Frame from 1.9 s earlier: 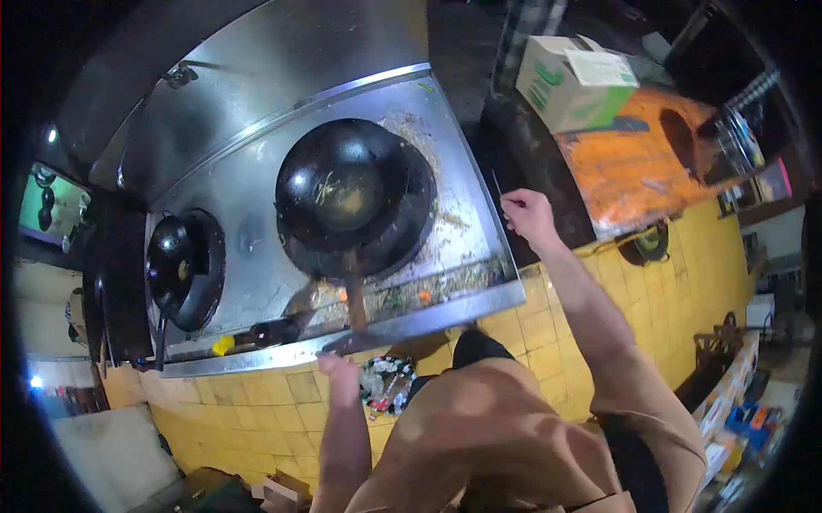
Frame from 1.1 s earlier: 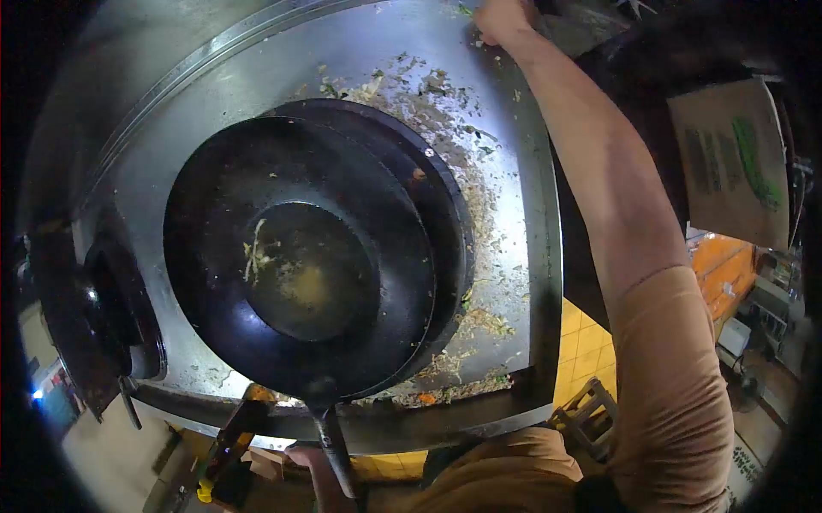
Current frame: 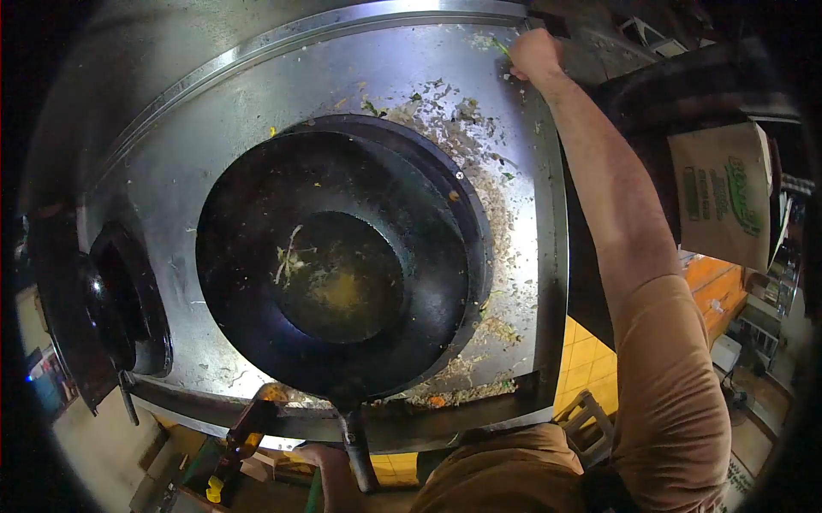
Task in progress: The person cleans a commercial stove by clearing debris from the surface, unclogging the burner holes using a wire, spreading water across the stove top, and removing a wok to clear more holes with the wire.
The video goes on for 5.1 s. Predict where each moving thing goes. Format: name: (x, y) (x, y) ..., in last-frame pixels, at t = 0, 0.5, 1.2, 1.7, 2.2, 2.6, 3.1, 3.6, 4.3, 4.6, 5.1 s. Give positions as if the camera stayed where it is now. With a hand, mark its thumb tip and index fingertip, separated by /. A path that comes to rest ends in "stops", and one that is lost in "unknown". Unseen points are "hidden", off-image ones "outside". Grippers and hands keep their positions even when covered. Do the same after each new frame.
green vegetable scrap: (500, 46) (500, 46) (500, 46) (500, 57) (507, 60) (509, 67) (502, 70) stops
right hand: (510, 51)/(509, 61) (515, 52)/(515, 59) (512, 50)/(513, 59) (505, 48)/(510, 54) (517, 39)/(519, 47) (518, 41)/(526, 46) (527, 50)/(533, 58) (519, 44)/(525, 58) (516, 42)/(523, 54) (509, 37)/(519, 40) (514, 39)/(520, 34)

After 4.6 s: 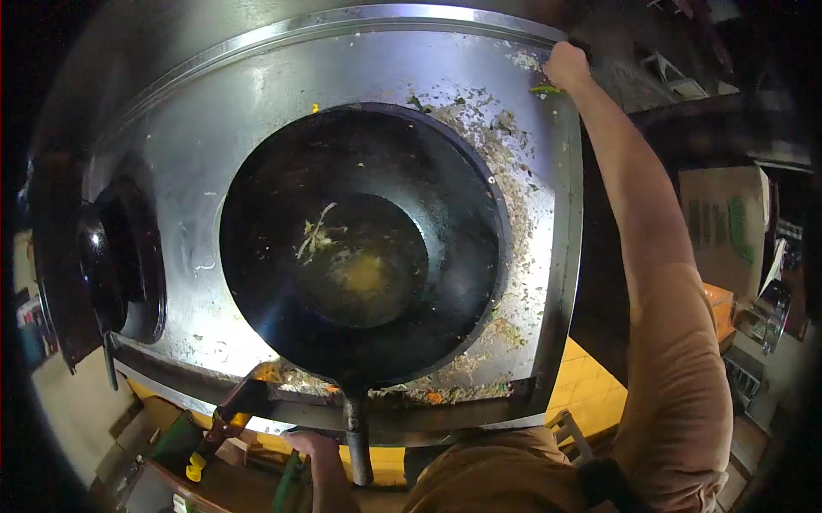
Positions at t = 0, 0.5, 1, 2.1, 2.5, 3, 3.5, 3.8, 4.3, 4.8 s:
right hand: (549, 60)/(557, 64) (554, 62)/(560, 59) (552, 65)/(554, 75) (552, 65)/(555, 75) (554, 62)/(555, 71) (555, 69)/(560, 75) (548, 73)/(557, 85) (547, 70)/(555, 84) (543, 68)/(548, 77) (545, 68)/(551, 78)

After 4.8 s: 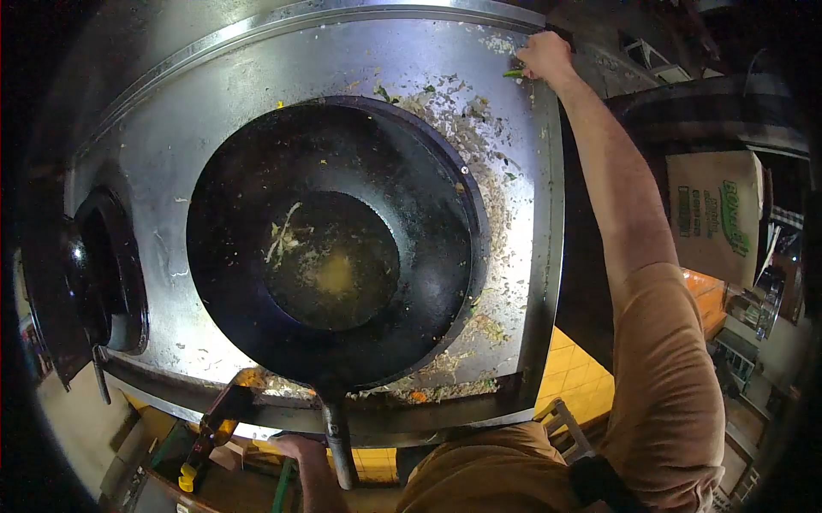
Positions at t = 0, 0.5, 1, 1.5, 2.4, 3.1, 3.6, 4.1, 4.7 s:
thin metal wire: (523, 77) (526, 83) (528, 84) (529, 84) (511, 56) (507, 57) (507, 55) (505, 52) (552, 77)
right hand: (521, 52)/(528, 62) (519, 51)/(525, 64) (518, 52)/(525, 61) (517, 49)/(523, 62) (511, 46)/(515, 44) (510, 43)/(513, 44) (510, 49)/(515, 46) (512, 44)/(517, 42) (511, 52)/(521, 48)

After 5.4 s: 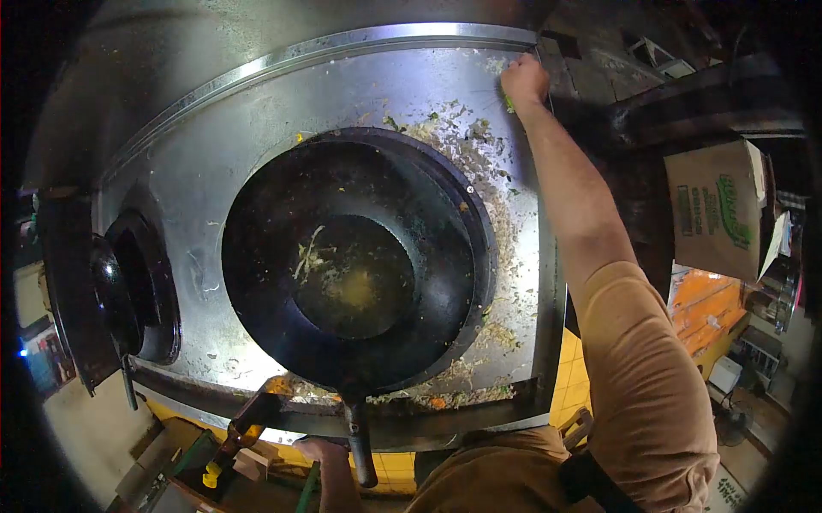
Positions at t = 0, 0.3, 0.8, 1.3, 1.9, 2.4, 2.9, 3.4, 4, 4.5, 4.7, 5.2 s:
thin metal wire: (547, 95) (497, 89) hidden hidden hidden (503, 77) (548, 96) (477, 84) (480, 83) (478, 78) (479, 76) (487, 87)
right hand: (508, 67)/(517, 65) (507, 60)/(513, 59) (510, 59)/(514, 58) (512, 58)/(520, 58) (502, 55)/(510, 57) (505, 64)/(511, 62) (508, 67)/(510, 66) (498, 63)/(500, 60) (496, 61)/(500, 59) (489, 56)/(494, 53) (490, 61)/(491, 51) (498, 81)/(507, 73)

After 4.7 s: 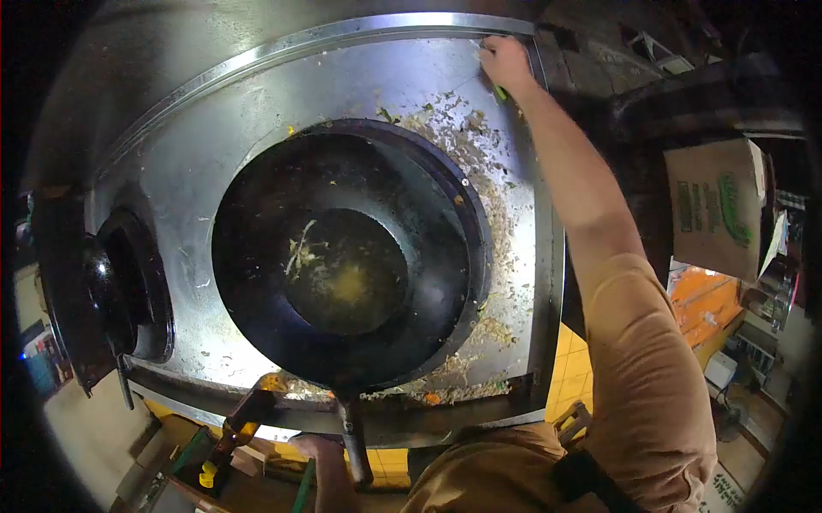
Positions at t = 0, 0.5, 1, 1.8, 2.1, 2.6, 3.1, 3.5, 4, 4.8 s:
thin metal wire: (475, 67) (483, 78) (492, 65) (493, 74) (494, 74) (492, 75) (496, 70) stops
right hand: (486, 52)/(488, 42) (495, 72)/(504, 64) (492, 61)/(498, 61) (494, 65)/(502, 66) (495, 62)/(502, 64) (496, 66)/(503, 68) (501, 67)/(508, 70) stops

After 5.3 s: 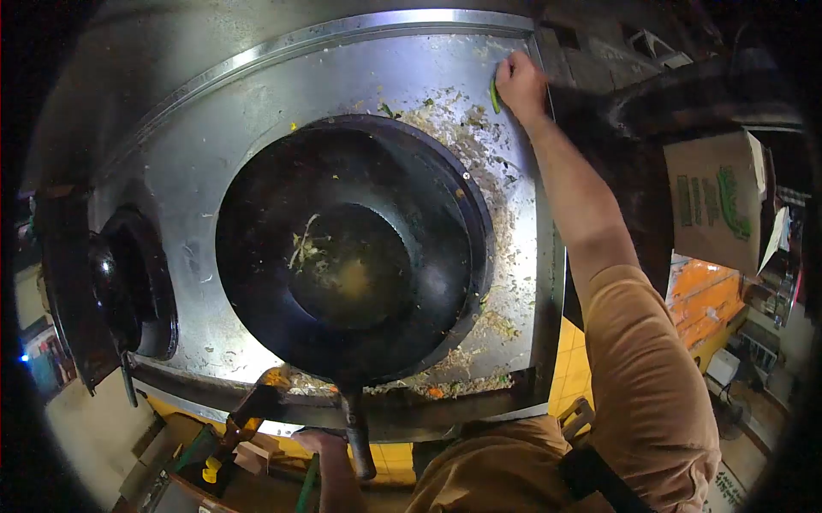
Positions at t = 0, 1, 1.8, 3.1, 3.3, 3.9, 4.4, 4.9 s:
thin metal wire: (497, 68) (487, 76) (487, 74) (487, 73) (487, 72) (486, 72) (488, 70) (480, 59)
right hand: (504, 62)/(510, 66) (491, 62)/(498, 61) (491, 59)/(500, 59) (490, 59)/(499, 61) (489, 59)/(499, 60) (490, 60)/(499, 60) (490, 59)/(500, 60) (484, 53)/(486, 50)

